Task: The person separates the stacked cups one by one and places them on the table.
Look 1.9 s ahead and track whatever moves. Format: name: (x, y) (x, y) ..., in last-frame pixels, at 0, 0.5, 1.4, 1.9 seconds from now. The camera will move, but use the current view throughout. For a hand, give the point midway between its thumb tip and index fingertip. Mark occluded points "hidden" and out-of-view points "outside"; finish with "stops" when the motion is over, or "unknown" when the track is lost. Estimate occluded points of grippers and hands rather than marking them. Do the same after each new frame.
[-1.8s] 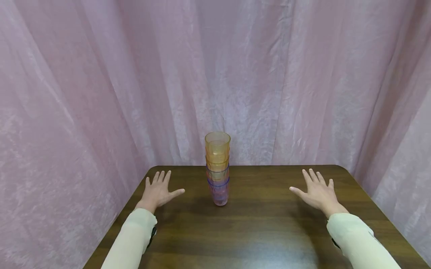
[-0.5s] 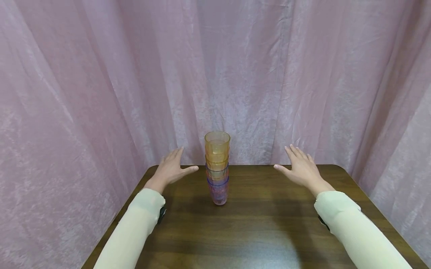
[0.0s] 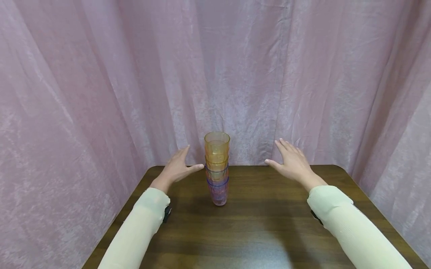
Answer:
left hand: (194, 154) (198, 153) (207, 154) (209, 153)
right hand: (268, 150) (261, 146) (246, 141) (235, 138)

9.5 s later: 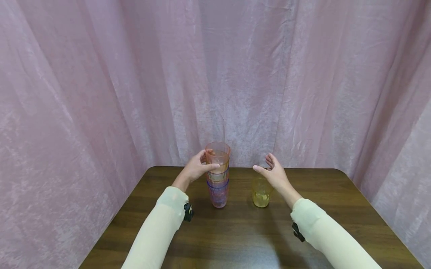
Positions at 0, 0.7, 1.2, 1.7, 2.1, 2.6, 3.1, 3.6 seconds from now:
right hand: (260, 158) (234, 148) (223, 150) (219, 150) (219, 150) (218, 149) (218, 145) (220, 141)

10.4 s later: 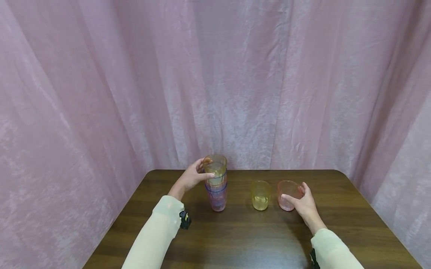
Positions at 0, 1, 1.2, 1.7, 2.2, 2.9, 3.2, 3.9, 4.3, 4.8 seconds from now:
right hand: (291, 188) (292, 174) (289, 171) (277, 163) (260, 156) (235, 157) (228, 159) (219, 161) stops

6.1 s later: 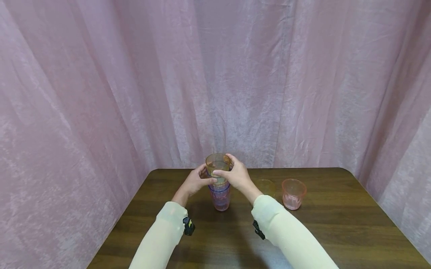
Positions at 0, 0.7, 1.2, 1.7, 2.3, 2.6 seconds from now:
right hand: (218, 161) (218, 161) (218, 161) (218, 160) (218, 156) (219, 152)

